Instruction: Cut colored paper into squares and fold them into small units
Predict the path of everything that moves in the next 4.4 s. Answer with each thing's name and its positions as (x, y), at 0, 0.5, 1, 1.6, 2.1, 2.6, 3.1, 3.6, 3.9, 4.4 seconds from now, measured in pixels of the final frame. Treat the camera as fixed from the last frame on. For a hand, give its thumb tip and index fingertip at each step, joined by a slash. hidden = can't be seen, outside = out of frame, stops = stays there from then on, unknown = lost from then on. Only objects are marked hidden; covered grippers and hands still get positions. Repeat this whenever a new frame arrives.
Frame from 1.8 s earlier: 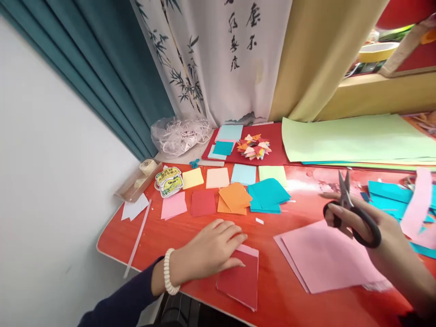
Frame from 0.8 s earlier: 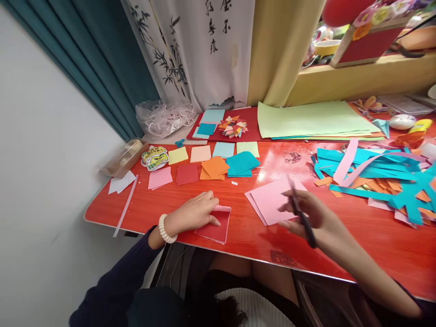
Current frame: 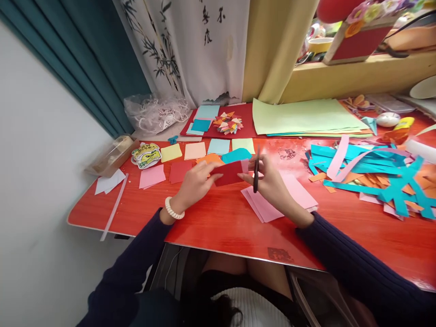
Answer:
black-handled scissors: (257, 170) (249, 177) (247, 177) (251, 172) (246, 176) (251, 173) stops
red paper square: (228, 174) (223, 181) stops
small pink paper squares: (240, 169) (234, 178) stops
left hand: (221, 176)/(222, 170) (218, 184)/(218, 166) (222, 185)/(218, 172) (224, 187)/(211, 192) (225, 189)/(209, 192) (223, 188)/(206, 191) (222, 185)/(219, 176) (220, 184)/(210, 191) (221, 185)/(213, 189) (221, 186)/(219, 179)
right hand: (241, 176)/(250, 166) (237, 182)/(240, 170) (236, 181)/(242, 172) (237, 180)/(243, 172) (237, 183)/(240, 174) (240, 179)/(244, 172) stops

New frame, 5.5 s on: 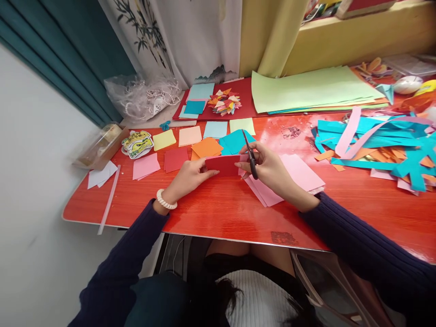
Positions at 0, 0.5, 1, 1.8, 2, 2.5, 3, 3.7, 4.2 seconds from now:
black-handled scissors: (251, 156) (252, 156) (250, 157) (251, 157) (257, 151) (274, 136) (244, 170) stops
red paper square: (222, 166) (222, 166) (222, 167) (222, 168) (224, 165) (212, 149) (200, 139) (205, 142) (206, 142)
small pink paper squares: (236, 164) (237, 164) (236, 165) (238, 167) (239, 167) (227, 147) (214, 131) (221, 135) (221, 135)
left hand: (220, 172)/(213, 170) (218, 170)/(213, 159) (218, 170)/(213, 163) (222, 173)/(216, 165) (225, 175)/(217, 178) (216, 160)/(212, 168) (208, 152)/(206, 163) (213, 155)/(205, 172) (213, 156)/(206, 171)
right hand: (237, 165)/(243, 155) (237, 164)/(242, 154) (236, 166)/(240, 156) (237, 164)/(242, 156) (239, 161)/(245, 153) (256, 142)/(252, 137) (229, 177)/(229, 176) (229, 175)/(231, 176) (229, 176)/(232, 179)

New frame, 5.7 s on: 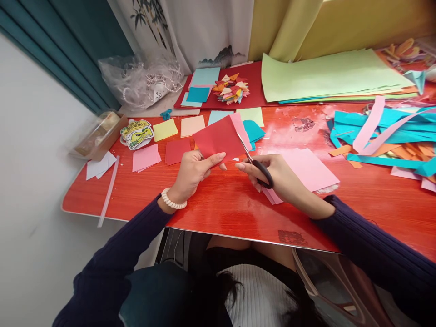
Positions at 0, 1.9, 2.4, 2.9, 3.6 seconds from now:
black-handled scissors: (252, 162) (258, 159) (306, 128) (312, 130) (312, 130)
red paper square: (218, 139) (223, 146) (204, 131) (247, 169) (234, 205)
small pink paper squares: (233, 133) (224, 146) (205, 131) (247, 170) (234, 204)
thin pink paper strips: hidden (251, 144) (251, 144) (251, 144) (235, 148)
left hand: (226, 153)/(224, 169) (228, 156)/(223, 169) (209, 146)/(206, 159) unknown
right hand: (240, 163)/(255, 182) (252, 151)/(254, 170) (307, 129)/(302, 131) (251, 175)/(259, 181) (244, 201)/(255, 205)

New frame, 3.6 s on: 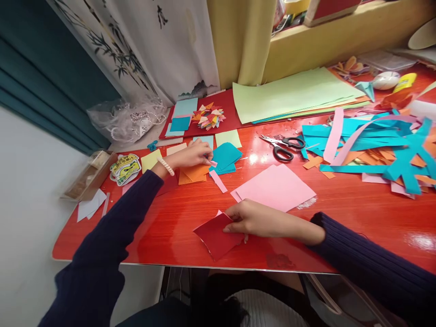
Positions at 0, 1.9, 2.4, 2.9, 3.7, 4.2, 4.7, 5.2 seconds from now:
thin pink paper strips: (216, 174) (280, 154) hidden hidden hidden hidden hidden hidden
left hand: (215, 164)/(208, 163) (280, 160)/(270, 158) unknown

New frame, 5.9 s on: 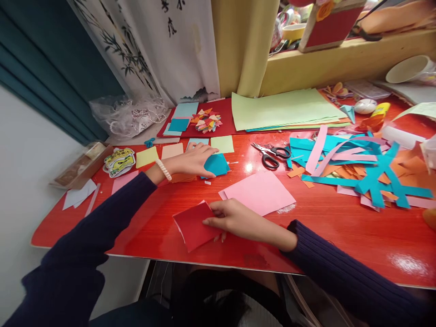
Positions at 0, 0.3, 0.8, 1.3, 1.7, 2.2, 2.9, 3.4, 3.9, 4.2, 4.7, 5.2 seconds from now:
red paper square: (197, 226) (215, 180) (218, 178) (221, 173) (221, 172) (220, 171) (210, 187) (213, 181) (242, 198) (245, 201) (237, 200) (229, 184)
small pink paper squares: (196, 226) (215, 180) (207, 179) (204, 174) (207, 174) (206, 173) (126, 182) (124, 186) (121, 192) stops
large pink paper sheets: (258, 193) (258, 193) (258, 193) (258, 193) (258, 193) (258, 193) (258, 193) (258, 193) (258, 193) (258, 193) (257, 198) (249, 180)
left hand: (218, 171)/(219, 150) (201, 155)/(203, 159) (209, 178)/(205, 182) (201, 173)/(197, 180) (205, 174)/(201, 184) (206, 176)/(205, 181) (115, 188)/(113, 194) unknown
right hand: (206, 219)/(216, 223) (220, 181)/(218, 184) (226, 174)/(229, 176) (230, 171)/(230, 173) (231, 172)/(230, 173) (229, 172)/(233, 174) (217, 184)/(221, 186) (217, 181)/(220, 180) (281, 174)/(279, 172) (267, 200)/(272, 182) (271, 183)/(270, 176) (261, 183)/(265, 162)

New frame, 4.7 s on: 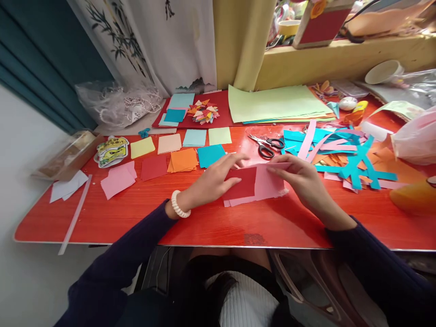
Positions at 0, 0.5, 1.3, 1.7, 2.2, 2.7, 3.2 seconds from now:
red paper square: (240, 183) (230, 171) (231, 170) (231, 170) (229, 171) (221, 170) (197, 151)
large pink paper sheets: (256, 183) (247, 167) (248, 165) (248, 167) (246, 168) (238, 165) (211, 141)
left hand: (240, 178)/(249, 162) (231, 173)/(230, 154) (231, 171)/(226, 161) (231, 173)/(226, 163) (230, 173)/(222, 168) (225, 170)/(214, 172) (199, 150)/(195, 147)
right hand: (270, 169)/(268, 163) (261, 168)/(265, 150) (265, 163)/(266, 162) (265, 165)/(264, 160) (264, 165)/(262, 160) unknown

